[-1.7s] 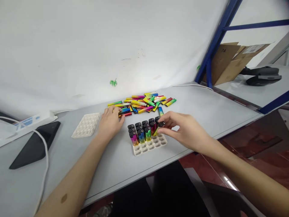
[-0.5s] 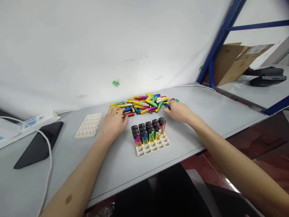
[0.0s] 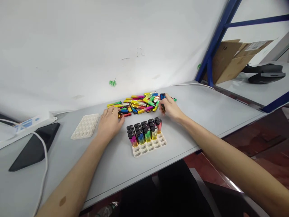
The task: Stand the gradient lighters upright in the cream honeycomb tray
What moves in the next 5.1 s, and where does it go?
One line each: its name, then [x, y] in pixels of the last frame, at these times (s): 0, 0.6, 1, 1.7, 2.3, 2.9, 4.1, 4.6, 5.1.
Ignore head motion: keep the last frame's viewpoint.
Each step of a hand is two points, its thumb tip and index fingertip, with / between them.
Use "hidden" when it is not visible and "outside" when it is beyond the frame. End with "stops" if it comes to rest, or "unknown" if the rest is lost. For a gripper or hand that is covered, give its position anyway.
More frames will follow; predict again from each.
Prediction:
blue-gold gradient lighter: [163, 101] [164, 104] [164, 104] [169, 122] [160, 131] stops
blue-gold gradient lighter: [123, 110] [123, 110] [123, 110] [124, 113] [123, 112] [129, 106] [165, 101] [166, 100] [166, 108]
left hand: [123, 116]/[120, 110] [123, 116]/[119, 109] [123, 116]/[119, 109] [121, 116]/[121, 113] [122, 114]/[123, 111] [129, 110]/[130, 105] [126, 117]/[125, 113] stops
right hand: [159, 99]/[160, 101] [162, 97]/[164, 106] [162, 97]/[163, 106] [167, 123]/[169, 120] [160, 132]/[163, 128] [130, 104]/[132, 104] [165, 92]/[163, 103] [166, 91]/[160, 100] [163, 107]/[168, 98]

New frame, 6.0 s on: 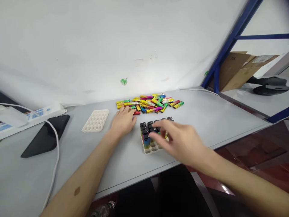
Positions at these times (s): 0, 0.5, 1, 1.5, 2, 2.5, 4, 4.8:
green-gold gradient lighter: [179, 105] [179, 104] [177, 102] [174, 104] [182, 106] [185, 103] [166, 130] [155, 139]
right hand: [151, 132]/[154, 128] [173, 108]/[182, 100] [175, 112]/[175, 95] [169, 110]/[173, 97] [179, 102]/[175, 100] [185, 94]/[184, 104] [165, 134]/[167, 122] [157, 144]/[158, 139]

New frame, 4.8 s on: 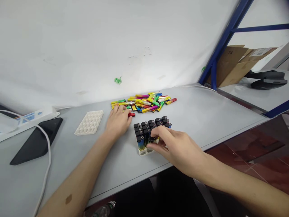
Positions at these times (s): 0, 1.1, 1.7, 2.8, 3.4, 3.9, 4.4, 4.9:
red-gold gradient lighter: [131, 115] [165, 95] [165, 101] [164, 97] [168, 131] [158, 138] [155, 138] [155, 138]
magenta-gold gradient lighter: [149, 109] [149, 109] [149, 109] [141, 116] [141, 117] [141, 118] [142, 117] [139, 113]
left hand: [130, 116]/[130, 115] [135, 114]/[136, 114] [140, 121]/[146, 112] [140, 118]/[138, 119] [140, 119]/[138, 119] [141, 120]/[140, 118] [141, 118]/[141, 117] [141, 115]/[140, 111]
right hand: [151, 145]/[152, 140] [165, 85]/[164, 87] [163, 94]/[163, 103] [162, 99]/[159, 101] [164, 137]/[163, 133] [157, 143]/[157, 136] [161, 121]/[156, 121] [145, 110]/[146, 111]

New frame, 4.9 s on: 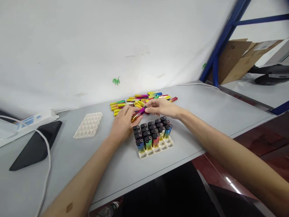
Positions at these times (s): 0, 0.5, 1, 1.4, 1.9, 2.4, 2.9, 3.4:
magenta-gold gradient lighter: [139, 114] [167, 98] [167, 94] [169, 96] [166, 100] [164, 101] [183, 107] [165, 138]
left hand: [141, 116]/[139, 112] [135, 116]/[136, 116] [137, 118]/[137, 118] [137, 118]/[137, 119] stops
right hand: [144, 112]/[145, 112] [161, 89]/[164, 92] [162, 90]/[161, 91] [169, 84]/[164, 97] [164, 88]/[165, 102] [164, 90]/[161, 102] [181, 103]/[180, 103] [166, 143]/[160, 136]

